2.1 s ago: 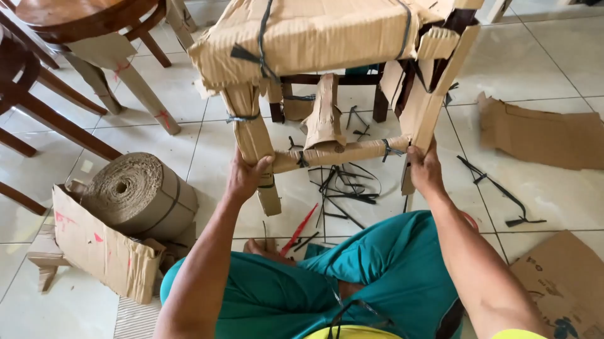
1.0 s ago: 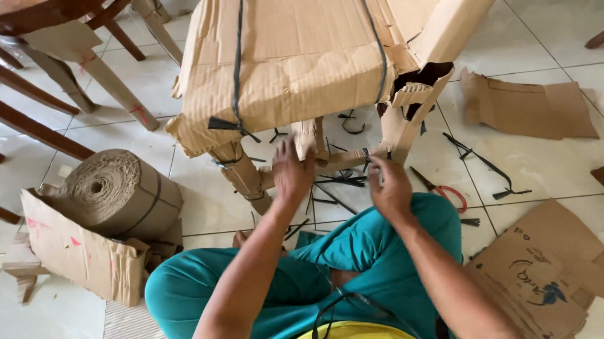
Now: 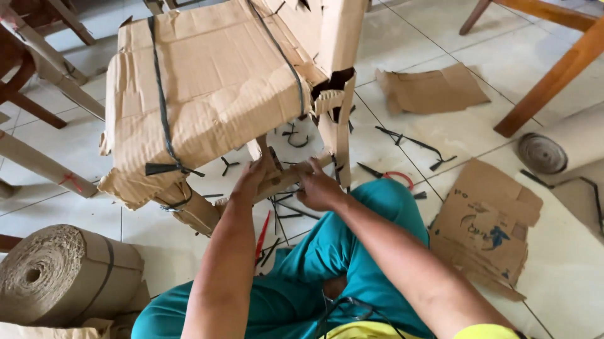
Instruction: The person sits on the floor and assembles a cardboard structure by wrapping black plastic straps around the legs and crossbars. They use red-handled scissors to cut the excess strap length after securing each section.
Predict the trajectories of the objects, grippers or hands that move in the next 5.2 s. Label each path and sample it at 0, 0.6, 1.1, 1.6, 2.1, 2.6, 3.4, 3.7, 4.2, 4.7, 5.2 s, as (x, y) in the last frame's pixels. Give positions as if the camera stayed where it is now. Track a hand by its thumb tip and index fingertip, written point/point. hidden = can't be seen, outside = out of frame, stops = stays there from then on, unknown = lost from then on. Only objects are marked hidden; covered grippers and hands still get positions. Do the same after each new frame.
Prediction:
cardboard-wrapped wooden chair: (231, 94) (230, 101) (219, 99) (183, 82) (187, 99) (203, 111) (198, 105) (202, 111) (182, 97) (159, 97) (146, 139)
left hand: (275, 149)/(268, 165) (275, 163)/(271, 169) (271, 166)/(268, 172) (241, 160)/(231, 164) (261, 185)/(237, 190) (277, 194)/(257, 200) (270, 201)/(268, 208) (271, 206)/(259, 209) (249, 188)/(241, 188) (215, 178)/(203, 188) (224, 198)/(213, 204)
right hand: (295, 194)/(293, 169) (331, 165)/(348, 143) (323, 163)/(333, 147) (310, 150)/(324, 145) (335, 181)/(346, 173) (351, 183)/(362, 167) (304, 197)/(297, 179) (355, 221)/(360, 215) (322, 202)/(331, 196) (265, 196)/(277, 185) (256, 201)/(268, 187)

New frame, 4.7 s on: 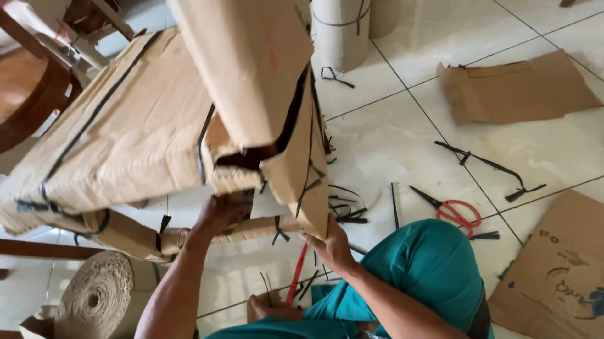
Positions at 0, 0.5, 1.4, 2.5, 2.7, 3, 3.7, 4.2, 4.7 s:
cardboard-wrapped wooden chair: (189, 127) (179, 166) (216, 143) (215, 141) (226, 138) (205, 144) (201, 147) stops
black plastic strap: hidden hidden (383, 202) (392, 166) (338, 226) (264, 196) (264, 206) (258, 197) (258, 207)
left hand: (249, 207)/(237, 216) (259, 220)/(249, 222) (266, 202)/(268, 198) (272, 189)/(269, 194) (262, 185)/(258, 182) (239, 193)/(260, 201) (255, 192)/(261, 187) (244, 196)/(250, 201) (243, 210)/(245, 206)
right hand: (301, 234)/(315, 220) (292, 236)/(305, 219) (324, 208)/(337, 191) (390, 169)/(392, 165) (339, 236)/(342, 242) (272, 201)/(277, 201) (241, 196)/(261, 208) (242, 205)/(267, 208) (261, 200)/(271, 202)

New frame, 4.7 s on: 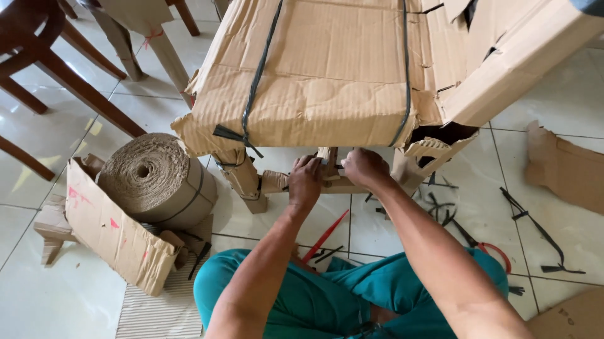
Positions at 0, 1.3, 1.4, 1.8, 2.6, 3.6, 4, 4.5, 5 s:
black plastic strap: (335, 168) (308, 190) (307, 191) (303, 188) (319, 190) (309, 180) (329, 186) (324, 184) (339, 183)
left hand: (319, 165)/(321, 161) (327, 164)/(337, 150) (329, 164)/(340, 154) (326, 153)/(334, 163) (330, 168)/(333, 159) (314, 160)/(310, 170) (323, 167)/(315, 172) (326, 157)/(320, 160) (339, 167)/(340, 162)
right hand: (346, 162)/(349, 169) (334, 165)/(333, 154) (332, 161)/(331, 156) (337, 154)/(336, 156) (341, 160)/(335, 163) (352, 167)/(353, 174) (331, 147)/(326, 157) (344, 161)/(340, 169) (341, 141)/(336, 136)

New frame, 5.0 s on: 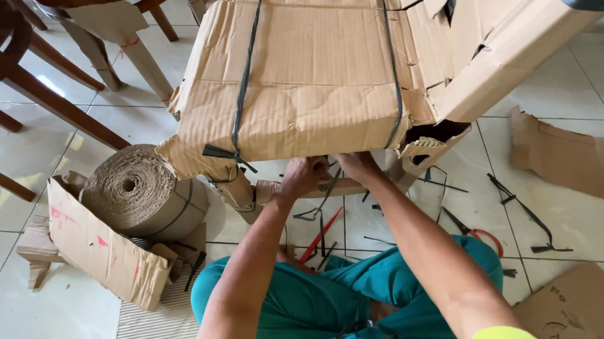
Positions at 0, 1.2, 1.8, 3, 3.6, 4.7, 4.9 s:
black plastic strap: (330, 186) (349, 208) (344, 215) (334, 170) (342, 189) (357, 206) (347, 205)
left hand: (330, 170)/(330, 165) (319, 161)/(316, 163) (313, 178)/(304, 153) (311, 172)/(305, 176) (312, 155)/(316, 169) (348, 205)/(337, 199) (336, 200)/(343, 202)
right hand: (330, 145)/(325, 140) (323, 169)/(325, 159) (317, 168)/(315, 167) (352, 173)/(355, 179) (338, 158)/(341, 163) (478, 252)/(474, 235) (479, 258)/(483, 232)

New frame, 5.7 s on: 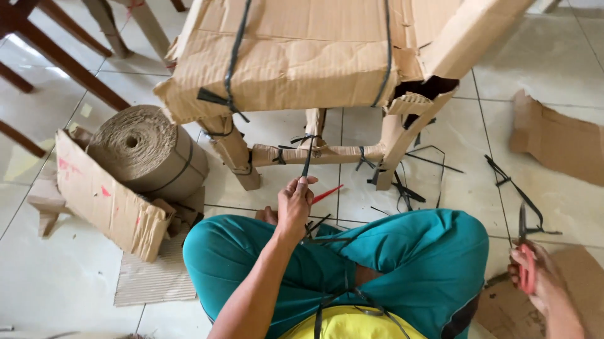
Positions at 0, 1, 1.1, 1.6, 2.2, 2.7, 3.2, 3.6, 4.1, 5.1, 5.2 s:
cardboard-wrapped wooden chair: (307, 57) (307, 57) (307, 57) (307, 57) (315, 54) (315, 38) (366, 40) (383, 43) (380, 41) (395, 32) (396, 42)
red-handled scissors: (525, 254) (328, 169) (328, 173) (517, 233) (495, 277) stops
black plastic strap: (307, 167) (309, 165) (311, 170) (266, 170) (266, 170) (266, 170) hidden hidden hidden hidden hidden
left hand: (302, 178)/(315, 181) (306, 175)/(319, 181) (307, 176)/(321, 183) (239, 157)/(189, 149) (235, 142)/(227, 129) (247, 143)/(235, 129) (402, 185)/(367, 128) (240, 77)/(236, 76) outside (356, 144)/(334, 121) (373, 157)/(353, 127)
right hand: (511, 253)/(512, 246) (324, 151)/(316, 173) (323, 161)/(322, 177) (502, 230)/(511, 224) (505, 219)/(522, 210) (377, 109)/(442, 90) (455, 63)/(450, 62) (459, 140)/(481, 110) (462, 126)/(453, 145) (510, 70)/(521, 63) (436, 144)/(440, 118)

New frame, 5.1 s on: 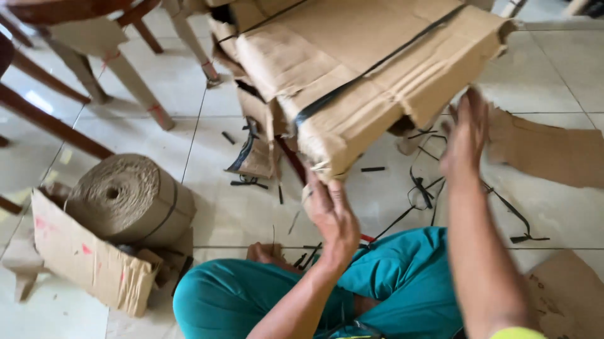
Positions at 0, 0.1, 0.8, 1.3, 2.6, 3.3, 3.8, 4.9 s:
cardboard-wrapped wooden chair: (354, 71) (358, 78) (359, 83) (358, 75) (354, 69) (361, 77) (350, 74) (334, 88)
left hand: (332, 178)/(309, 158) (350, 189)/(328, 162) (205, 52)/(239, 47) (215, 53)/(215, 49) (286, 113)/(266, 117) (293, 131)/(290, 124) (292, 139)/(290, 135) (310, 221)/(303, 201)
right hand: (466, 91)/(476, 82) (409, 170)/(410, 141) (341, 182)/(378, 167) (356, 171)/(390, 150) (414, 127)/(437, 110) (411, 122)/(437, 106) (413, 131)/(432, 113) (504, 338)/outside

